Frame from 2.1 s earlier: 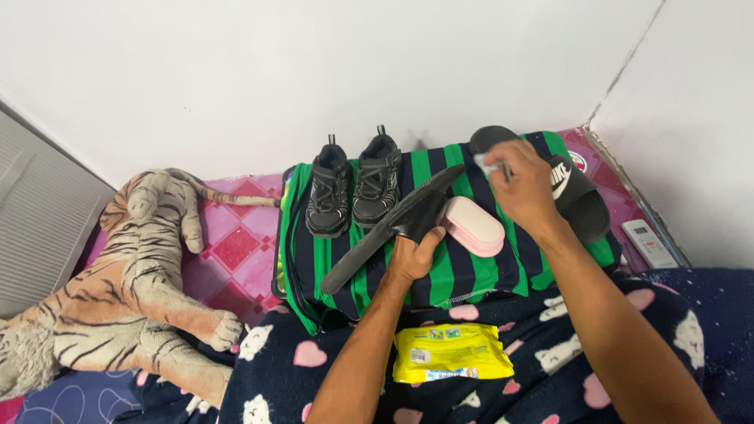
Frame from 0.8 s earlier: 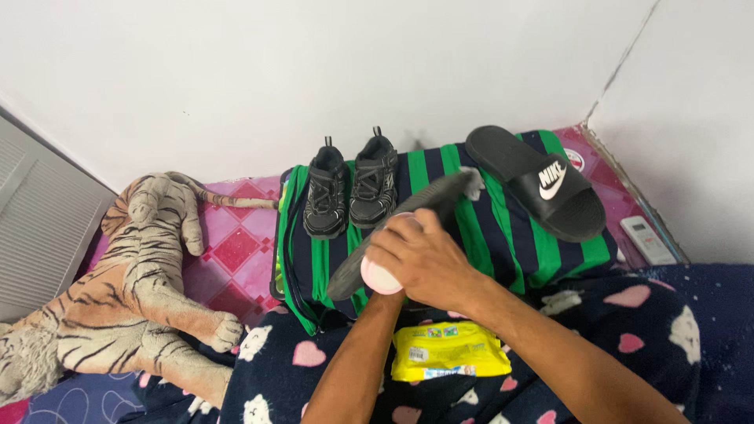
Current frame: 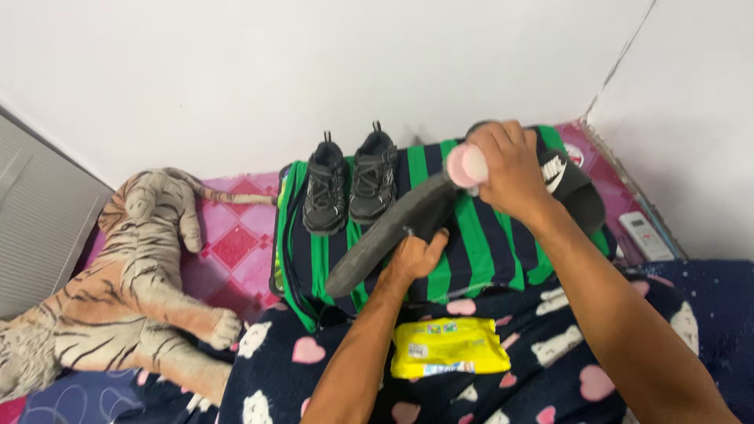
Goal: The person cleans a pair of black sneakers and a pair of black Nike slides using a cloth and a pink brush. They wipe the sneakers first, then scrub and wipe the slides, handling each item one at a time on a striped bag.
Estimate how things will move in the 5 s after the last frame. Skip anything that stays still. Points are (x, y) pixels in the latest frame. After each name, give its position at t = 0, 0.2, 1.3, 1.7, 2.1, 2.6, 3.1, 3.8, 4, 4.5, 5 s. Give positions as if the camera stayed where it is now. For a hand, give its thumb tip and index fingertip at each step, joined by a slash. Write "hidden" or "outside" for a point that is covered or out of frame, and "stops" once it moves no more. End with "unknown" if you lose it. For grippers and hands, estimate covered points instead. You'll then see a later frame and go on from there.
black Nike slide: (398, 228) (384, 237) (392, 224) (396, 221) (395, 216) (402, 226) (411, 171) (419, 161) (427, 160) (439, 156) (438, 158)
pink shoe brush: (474, 165) (423, 215) (520, 127) (524, 165) (530, 170) (514, 187) (480, 219) (473, 233) stops
crumpled grey-white wipe: (468, 177) (468, 177) (468, 177) (468, 177) (468, 177) (468, 177) (468, 177) (460, 176) (463, 177) (409, 160) (415, 192)
left hand: (443, 237)/(442, 213) (444, 238)/(442, 212) (436, 232)/(436, 200) (438, 231)/(443, 199) (433, 233)/(426, 218) (346, 266)/(332, 246) (380, 227)/(364, 222) (405, 221)/(391, 216) (405, 218)/(392, 209) (410, 226)/(399, 204) (409, 232)/(399, 206)
right hand: (468, 176)/(459, 146) (433, 241)/(418, 198) (526, 142)/(526, 106) (537, 173)/(519, 144) (536, 183)/(514, 148) (528, 187)/(499, 175) (481, 235)/(482, 199) (465, 191)/(460, 176) (477, 183)/(469, 176) (414, 193)/(414, 167) (433, 196)/(419, 181)

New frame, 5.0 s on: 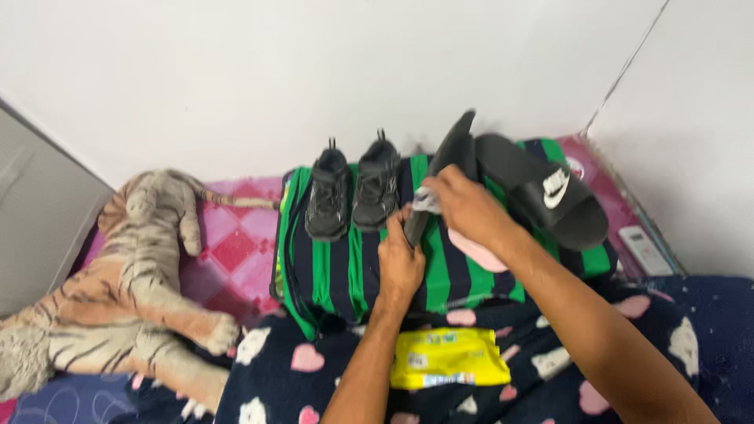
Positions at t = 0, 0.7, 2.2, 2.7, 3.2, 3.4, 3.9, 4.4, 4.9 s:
black Nike slide: (445, 165) (445, 177) (441, 169) (442, 168) (446, 166) (444, 163) (441, 197) (436, 198) (442, 191)
pink shoe brush: (476, 251) (476, 251) (468, 221) (511, 177) (413, 234) (443, 176) (453, 171) (454, 179) (467, 160)
crumpled grey-white wipe: (425, 200) (432, 180) (442, 197) (472, 237) stops
left hand: (412, 239)/(404, 212) (418, 242)/(414, 218) (416, 231)/(406, 206) (415, 226)/(404, 207) (428, 237)/(418, 215) (417, 237)/(412, 206) (414, 246)/(410, 215) (413, 241)/(411, 209) (412, 251)/(412, 219)
right hand: (440, 203)/(426, 188) (436, 185)/(431, 176) (484, 229)/(474, 191) (508, 189)/(513, 157) (423, 243)/(412, 188) (440, 195)/(455, 136) (464, 189)/(442, 157) (470, 189)/(442, 167) (476, 162)/(454, 144)

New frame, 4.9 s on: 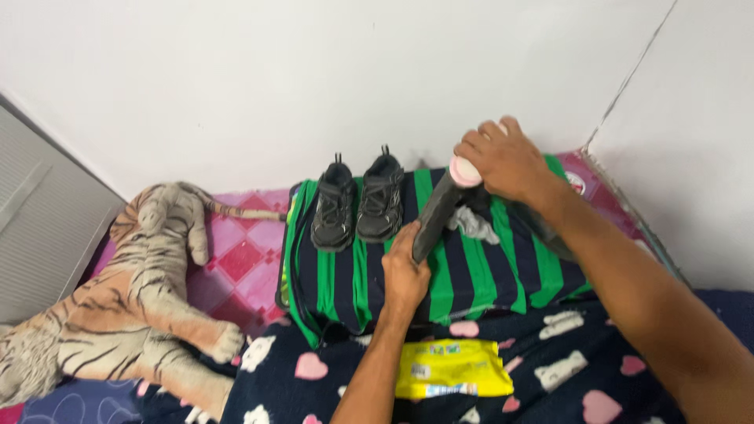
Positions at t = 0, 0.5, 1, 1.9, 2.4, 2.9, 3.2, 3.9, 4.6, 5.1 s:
black Nike slide: (445, 199) (443, 199) (463, 176) (440, 217) (449, 191) (425, 157) (425, 161) (438, 181) (447, 166) (435, 173)
pink shoe brush: (469, 168) (449, 205) (427, 243) (446, 200) (478, 155) (506, 181) (470, 220) (484, 224) stops
left hand: (416, 257)/(415, 226) (417, 253)/(415, 223) (424, 253)/(413, 225) (417, 250)/(415, 220) (416, 250)/(413, 221) (404, 230)/(388, 209) (401, 236)/(387, 214) (409, 242)/(402, 218) (412, 239)/(399, 215) (392, 234)/(426, 221)
right hand: (478, 171)/(456, 154) (462, 204)/(441, 193) (439, 247)/(417, 236) (453, 206)/(433, 190) (479, 154)/(467, 142) (511, 186)/(527, 151) (481, 238)/(476, 197) (458, 212)/(446, 162) (462, 189)/(487, 131) (450, 168)/(462, 122)

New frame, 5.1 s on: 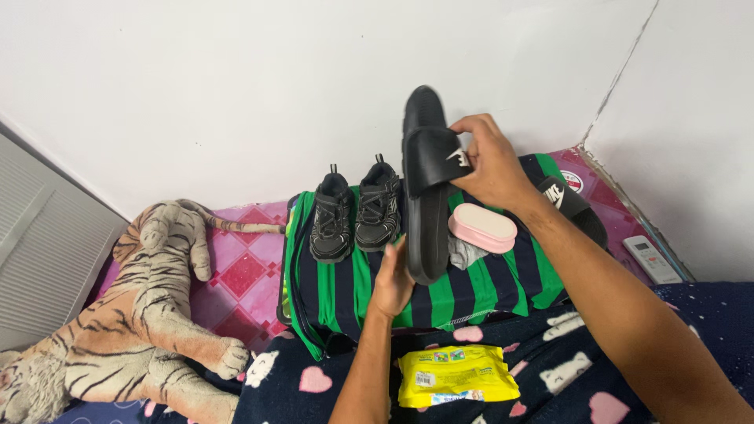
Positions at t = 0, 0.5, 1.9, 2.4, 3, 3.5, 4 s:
black Nike slide: (428, 180) (383, 189) (398, 193) (410, 190) (414, 202) (418, 206) (423, 190)
pink shoe brush: (482, 227) (471, 224) (527, 243) stops
crumpled grey-white wipe: (464, 253) (464, 253) (459, 248) (410, 191) (384, 121) (391, 145) (411, 197)
left hand: (387, 243)/(422, 227) (416, 235)/(411, 211) (422, 253)/(409, 207) (422, 255)/(399, 199) (427, 264)/(411, 197) (428, 264)/(413, 200) (424, 257)/(416, 207)
right hand: (443, 175)/(452, 129) (471, 218)/(471, 188) (469, 248)/(441, 229) (458, 204)/(454, 178) (421, 120)/(409, 101) (423, 149)/(402, 131) (426, 212)/(414, 197)

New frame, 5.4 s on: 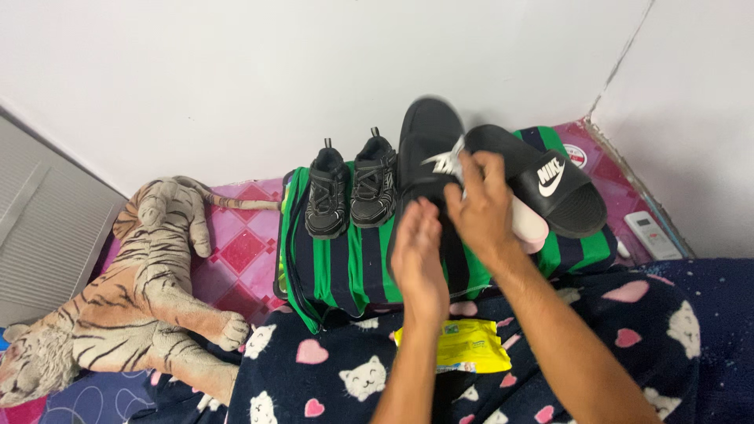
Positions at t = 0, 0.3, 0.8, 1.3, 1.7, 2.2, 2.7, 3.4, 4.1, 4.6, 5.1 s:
black Nike slide: (426, 177) (403, 198) (411, 216) (405, 226) (409, 220) (401, 229) (409, 215) (400, 179) (394, 178) (392, 182) (388, 181)
pink shoe brush: (527, 225) (527, 225) (527, 225) (527, 225) (527, 225) (527, 225) (527, 225) (505, 195) (411, 182) (449, 201) (450, 196)
crumpled grey-white wipe: (451, 159) (439, 193) (435, 212) (403, 192) (426, 211) (446, 225) (464, 238) (451, 239) stops
left hand: (417, 245)/(418, 217) (383, 185)/(418, 167) (393, 177)/(446, 180) (381, 181)/(447, 184) (382, 182)/(448, 181) (378, 180)/(439, 180) (365, 177)/(429, 165) (344, 156)/(422, 126) (362, 164)/(428, 123) (348, 161)/(414, 118) (336, 169)/(404, 121)
right hand: (452, 187)/(458, 158) (434, 218)/(438, 186) (440, 255)/(439, 219) (406, 222)/(409, 184) (424, 264)/(432, 215) (404, 214)/(402, 190) (469, 259)/(461, 231) (500, 197)/(522, 158) (411, 206)/(427, 158) (440, 200)/(454, 152) (446, 201)/(453, 158)

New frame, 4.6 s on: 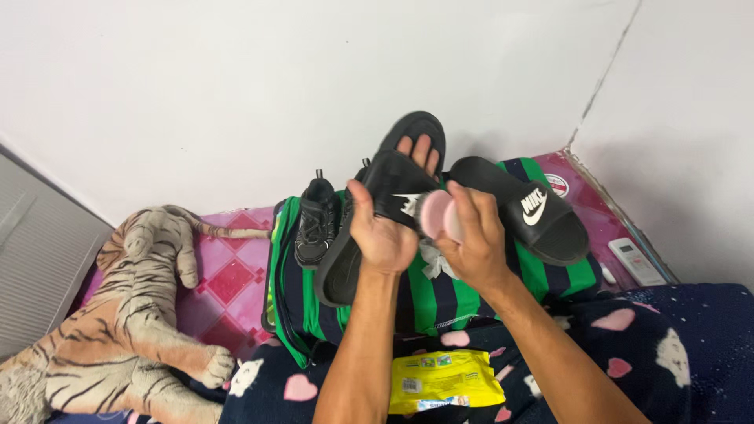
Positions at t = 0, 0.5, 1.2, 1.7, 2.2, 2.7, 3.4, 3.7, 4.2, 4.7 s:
black Nike slide: (386, 198) (382, 197) (411, 201) (419, 183) (430, 173) (434, 165) (415, 189) (402, 201) (400, 203) (414, 183)
pink shoe brush: (441, 217) (443, 212) (450, 204) (509, 194) (512, 188) (455, 217) (487, 205) (457, 219) (456, 210) (459, 219)
left hand: (343, 177)/(407, 135) (331, 185)/(397, 139) (373, 178)/(420, 180) (387, 184)/(413, 178) (392, 183)/(417, 173) (405, 195)/(423, 188) (445, 222)/(442, 199) (442, 241)/(438, 212) (427, 242)/(425, 195) (362, 215)/(391, 178)
right hand: (433, 216)/(446, 169) (439, 216)/(445, 175) (453, 218)/(463, 171) (518, 180)/(506, 161) (498, 198)/(523, 161) (453, 210)/(485, 179) (463, 210)/(502, 179) (440, 236)/(475, 196) (441, 224)/(470, 183) (453, 235)/(466, 196)

